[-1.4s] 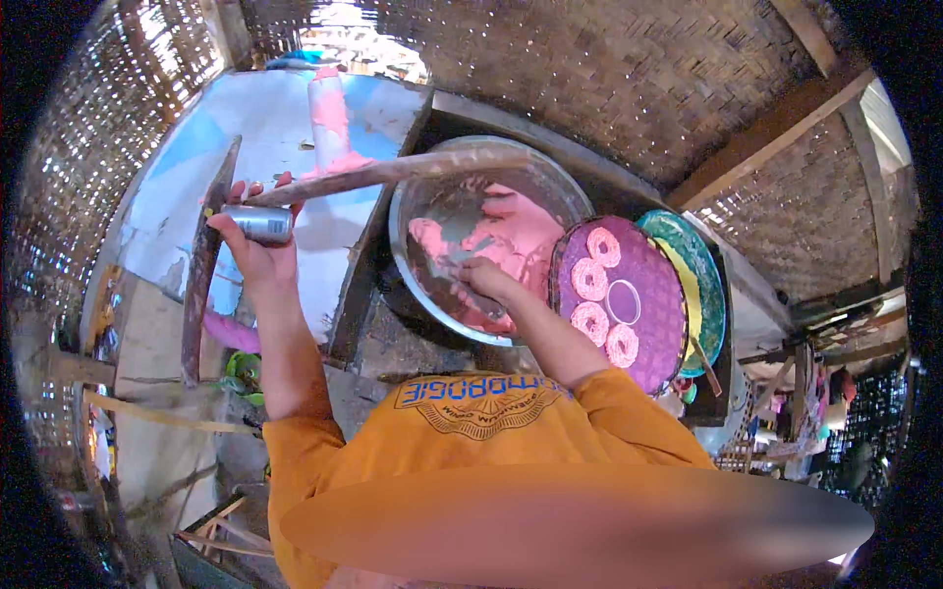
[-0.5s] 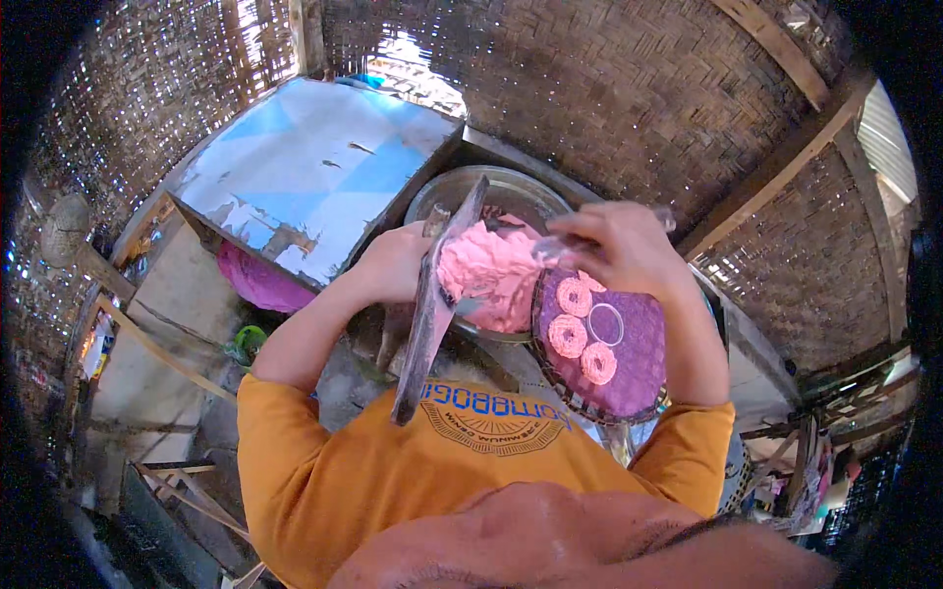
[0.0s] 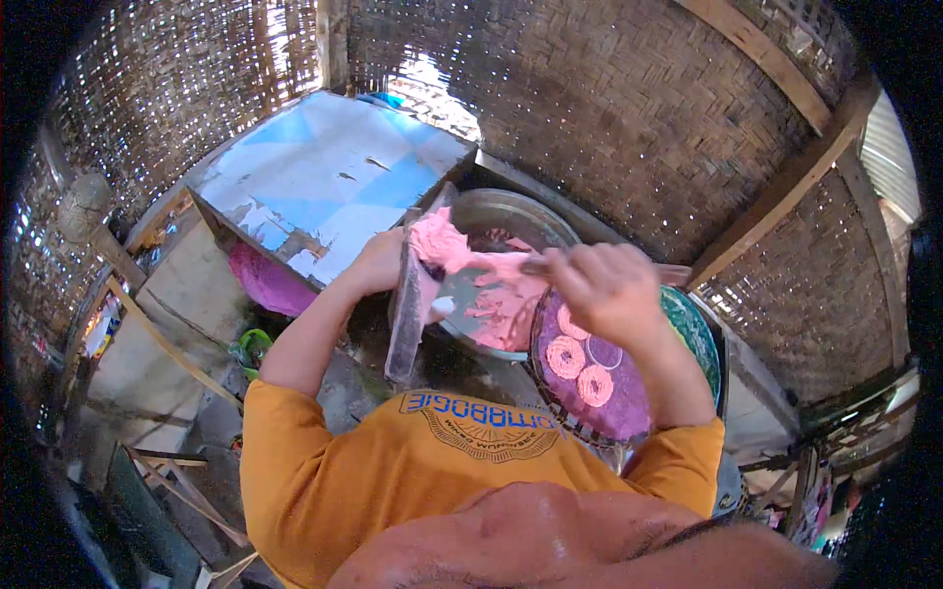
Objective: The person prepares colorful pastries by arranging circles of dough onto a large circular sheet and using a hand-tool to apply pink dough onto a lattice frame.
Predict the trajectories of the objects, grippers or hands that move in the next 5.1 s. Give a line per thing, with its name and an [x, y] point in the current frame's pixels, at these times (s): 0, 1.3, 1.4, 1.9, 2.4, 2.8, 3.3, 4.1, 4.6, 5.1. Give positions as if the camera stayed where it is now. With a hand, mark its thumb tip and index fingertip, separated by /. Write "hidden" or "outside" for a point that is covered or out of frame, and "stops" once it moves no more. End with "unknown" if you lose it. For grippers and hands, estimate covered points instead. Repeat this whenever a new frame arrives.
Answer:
metal dough press barrel with wooden crossbar: [417, 265] [453, 267] [454, 269] [402, 251] [441, 265] [436, 274] [452, 240] [414, 213] [304, 208] [357, 212]
white plunger with wooden crossbar: [439, 309] [410, 344] [413, 343] [418, 315] [404, 336] [447, 328] [461, 338] [432, 324] [389, 286] [466, 323]
wooden dough spatula: [545, 264] [539, 264] [554, 268] [539, 246] [549, 268] [544, 282] [485, 243] [483, 289] [509, 260] hidden
left hand: [431, 269]/[426, 248] [456, 274]/[448, 245] [457, 273]/[449, 248] [427, 260]/[431, 235] [444, 272]/[438, 242] [448, 284]/[446, 259] [452, 245]/[453, 219] [419, 222]/[420, 211] [334, 224]/[338, 202] [375, 250]/[399, 189]
right hand: [560, 279]/[557, 262] [527, 281]/[529, 258] [513, 283]/[510, 263] [560, 269]/[572, 250] [556, 281]/[566, 262] [505, 290]/[502, 277] [504, 269]/[508, 251] [502, 294]/[512, 273] [517, 291]/[518, 277] [529, 298]/[445, 308]

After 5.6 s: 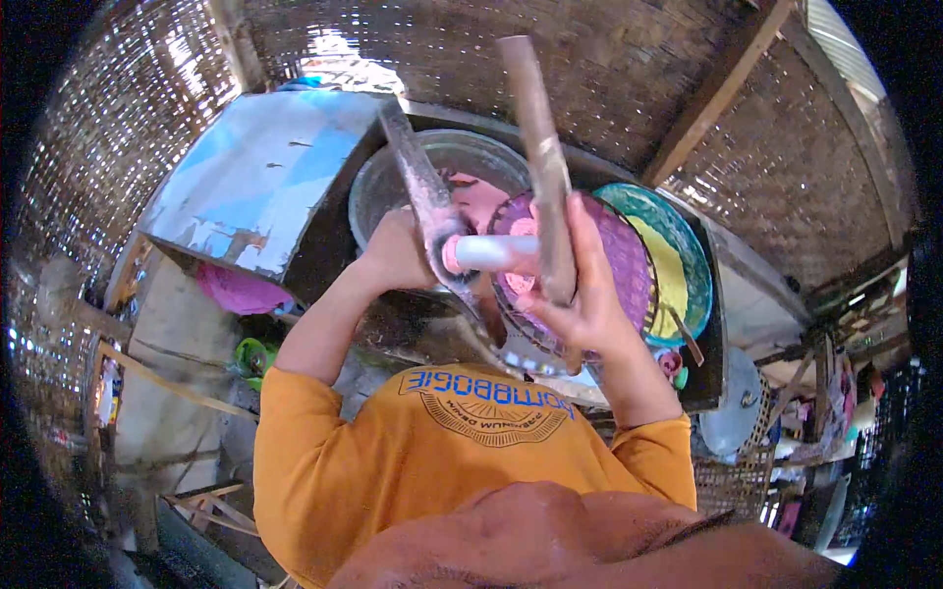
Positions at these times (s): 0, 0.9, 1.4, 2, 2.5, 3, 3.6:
metal dough press barrel with wooden crossbar: [443, 247] [589, 227] [615, 247] [579, 237] [596, 244] [579, 191] hidden
white plunger with wooden crossbar: [548, 247] [658, 248] [664, 230] [613, 222] [623, 230] [612, 199] [453, 189]
left hand: [464, 273]/[466, 232] [567, 177]/[620, 138] [614, 145]/[631, 122] [526, 129]/[554, 132] [542, 141]/[560, 150] [539, 120]/[578, 134] [479, 188]/[473, 173]
right hand: [522, 303]/[563, 197] [651, 316]/[588, 290] [691, 287]/[632, 290] [644, 265]/[610, 275] [650, 269]/[629, 267] [624, 245]/[615, 226] [588, 267]/[593, 277]

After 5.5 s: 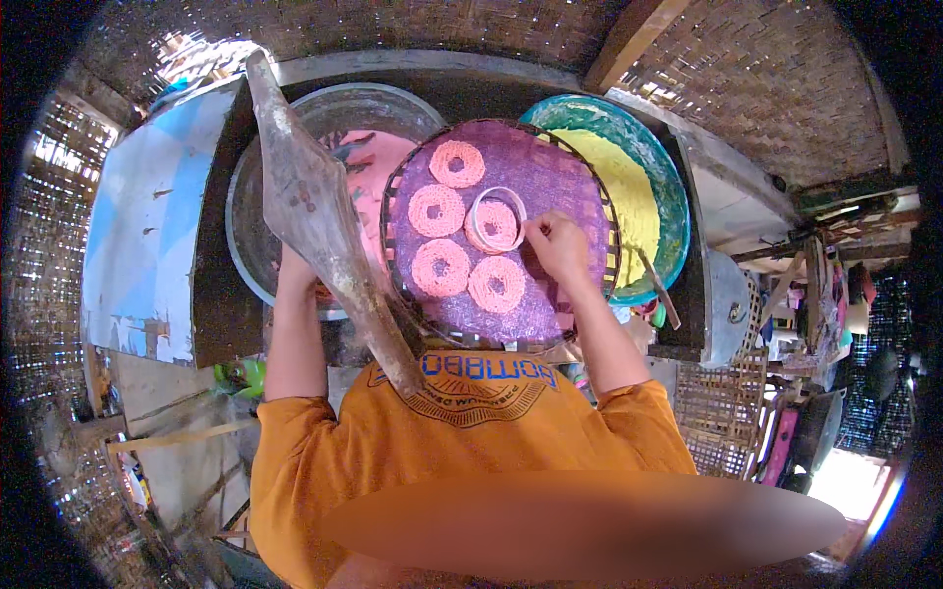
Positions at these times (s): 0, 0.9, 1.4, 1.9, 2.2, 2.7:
metal dough press barrel with wooden crossbar: hidden hidden [342, 261] [351, 267] [345, 278] [354, 300]
white plunger with wooden crossbar: [314, 209] [313, 208] [282, 228] [288, 218] [282, 228] [293, 234]
thin white ring mold: [500, 218] [492, 226] [552, 265] [552, 282] [552, 282] [525, 296]
round woven tray with purple mesh: [500, 234] [500, 234] [500, 234] [500, 234] [504, 243] [512, 249]
left hand: [341, 215]/[340, 196] [328, 217]/[333, 201] [292, 205]/[314, 197] [296, 203]/[318, 190] [296, 205]/[317, 190] [291, 212]/[306, 196]
right hand: [529, 225]/[537, 230] [524, 221]/[530, 221] [582, 264]/[588, 267] [579, 283]/[588, 286] [579, 332]/[594, 319] [507, 360]/[528, 353]

